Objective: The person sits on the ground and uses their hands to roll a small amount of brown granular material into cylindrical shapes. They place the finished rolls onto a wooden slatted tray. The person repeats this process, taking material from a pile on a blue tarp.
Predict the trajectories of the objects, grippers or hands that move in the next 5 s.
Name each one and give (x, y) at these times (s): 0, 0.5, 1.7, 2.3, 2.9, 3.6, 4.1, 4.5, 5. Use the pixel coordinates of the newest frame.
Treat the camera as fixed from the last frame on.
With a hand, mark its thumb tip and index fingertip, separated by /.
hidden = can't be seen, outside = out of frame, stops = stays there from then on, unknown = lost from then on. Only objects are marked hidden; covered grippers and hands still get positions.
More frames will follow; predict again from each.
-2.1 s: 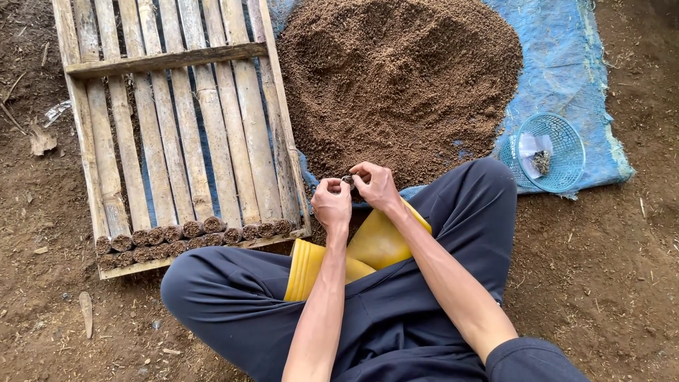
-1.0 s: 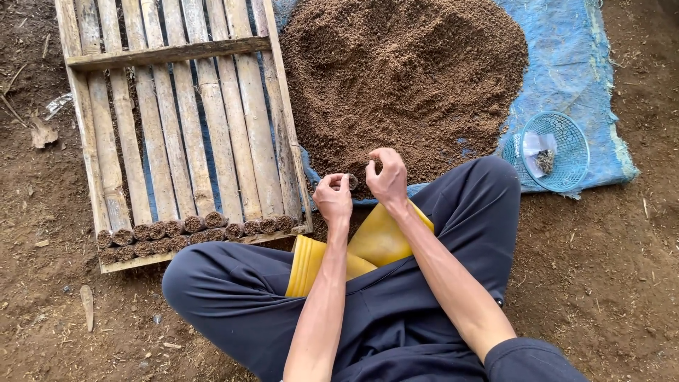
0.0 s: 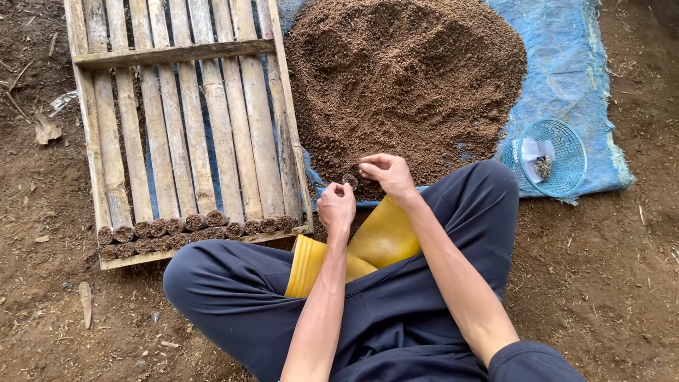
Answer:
left hand: (349, 185)/(350, 194) (348, 187)/(351, 192) (348, 187)/(349, 193) (351, 181)/(348, 193) (347, 183)/(348, 191) (346, 184)/(349, 189) (346, 185)/(349, 190) (348, 187)/(349, 190) (345, 179)/(343, 178)
right hand: (362, 167)/(361, 159) (359, 173)/(349, 168) (358, 178)/(359, 179) (361, 175)/(354, 164) (359, 157)/(354, 153) (364, 174)/(347, 169) (359, 169)/(352, 164) (357, 180)/(356, 177) (358, 178)/(356, 174)

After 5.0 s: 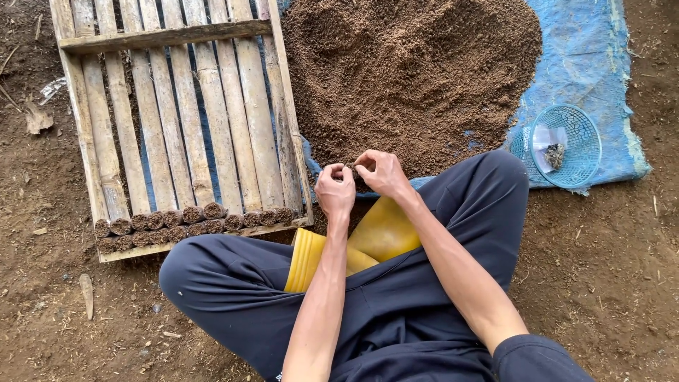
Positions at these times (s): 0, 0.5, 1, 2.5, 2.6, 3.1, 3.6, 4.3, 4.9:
left hand: (346, 171)/(344, 169) (347, 174)/(344, 167) (350, 171)/(347, 167) (353, 174)/(353, 183) (352, 174)/(352, 182) (351, 177)/(357, 186) (351, 174)/(353, 183) stops
right hand: (359, 170)/(357, 165) (359, 168)/(354, 159) (357, 173)/(354, 160) (365, 156)/(360, 151) (372, 149)/(368, 140) (380, 158)/(374, 152) (360, 161)/(356, 144) (354, 165)/(348, 148) (368, 166)/(351, 152)

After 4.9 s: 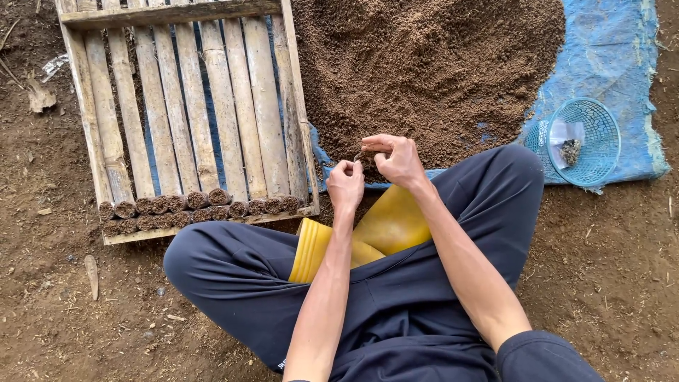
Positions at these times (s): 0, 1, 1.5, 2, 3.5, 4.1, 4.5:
left hand: (359, 164)/(362, 172) (362, 165)/(360, 173) (358, 167)/(359, 174) (352, 162)/(366, 174) (357, 160)/(361, 174) (359, 158)/(351, 164) (358, 158)/(349, 158)
right hand: (378, 158)/(361, 142) (371, 158)/(371, 158) (376, 160)/(369, 135) (379, 148)/(374, 141) (367, 159)/(367, 154) (369, 159)/(368, 156) (385, 146)/(379, 144)

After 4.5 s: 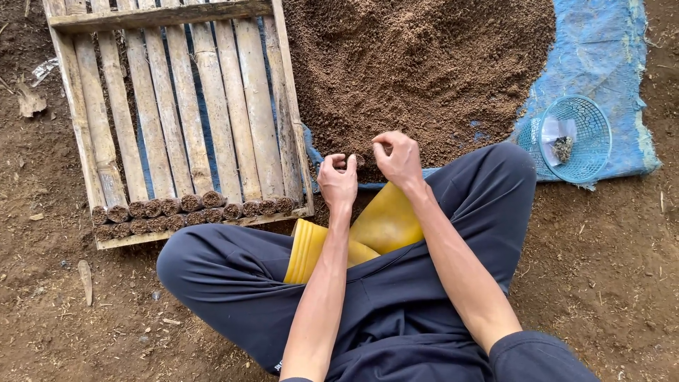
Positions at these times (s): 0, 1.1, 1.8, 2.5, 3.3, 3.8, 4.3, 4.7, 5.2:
right hand: (378, 145)/(372, 143) (365, 150)/(361, 140) (364, 154)/(358, 144) (362, 155)/(361, 151) (363, 163)/(361, 153) (364, 159)/(363, 155) (363, 163)/(365, 160) (362, 164)/(367, 161) (363, 160)/(364, 154)

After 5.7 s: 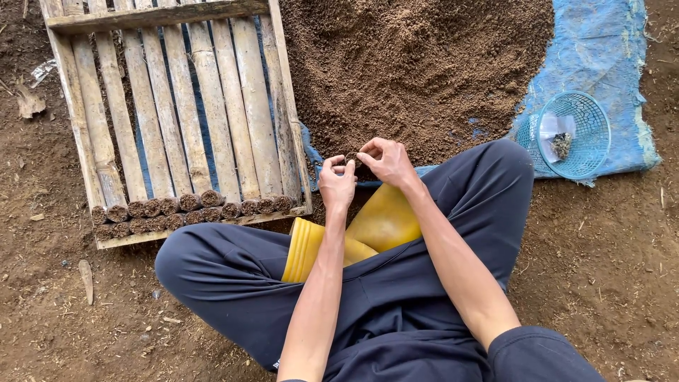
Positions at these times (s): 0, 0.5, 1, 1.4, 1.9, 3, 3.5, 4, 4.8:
small soil-filled cylindrical roll: (353, 160) (352, 160) (355, 163) (357, 161) (358, 162) (229, 175) (223, 190) (226, 191) (234, 186)
left hand: (352, 163)/(344, 159) (348, 165)/(345, 167) (340, 159)/(340, 159) (348, 159)/(346, 157) (350, 159)/(350, 161) (218, 181)/(224, 180) (213, 198)/(221, 199) (256, 206)/(262, 209) (201, 191)/(210, 190)
right hand: (361, 156)/(361, 152) (360, 157)/(360, 152) (362, 167)/(365, 160) (362, 162)/(368, 165) (364, 164)/(367, 168) (237, 176)/(243, 177) (229, 188)/(238, 190) (236, 191)/(240, 190) (233, 200)/(217, 191)

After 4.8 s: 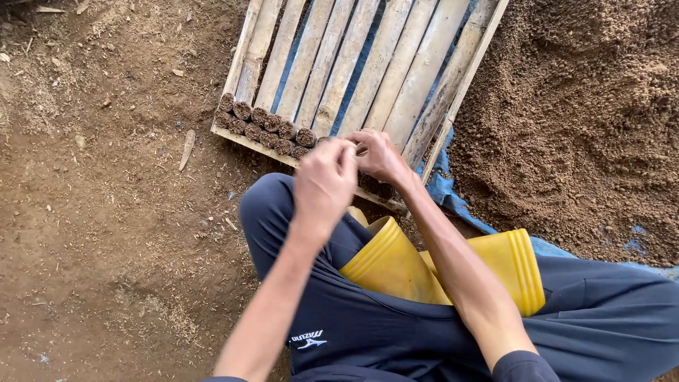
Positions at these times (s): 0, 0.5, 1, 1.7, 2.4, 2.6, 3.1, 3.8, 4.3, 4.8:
small soil-filled cylindrical roll: (358, 150) (339, 149) (338, 146) (339, 146) (341, 147) (340, 145) (340, 148) (338, 149) stops
left hand: (348, 152)/(354, 154) (315, 132)/(326, 124) (335, 150)/(340, 139) (332, 151)/(336, 143) (333, 153)/(337, 143) (335, 153)/(339, 143) (336, 147)/(339, 147) (334, 147)/(334, 143) (331, 145)/(334, 145) (341, 145)/(344, 138)
right hand: (349, 162)/(340, 146) (351, 159)/(342, 142) (349, 159)/(342, 146) (343, 153)/(341, 147) (351, 160)/(341, 146) (351, 160)/(343, 150) (356, 149)/(348, 144) (347, 146)/(344, 143) (349, 143)/(345, 140) (360, 149)/(357, 143)

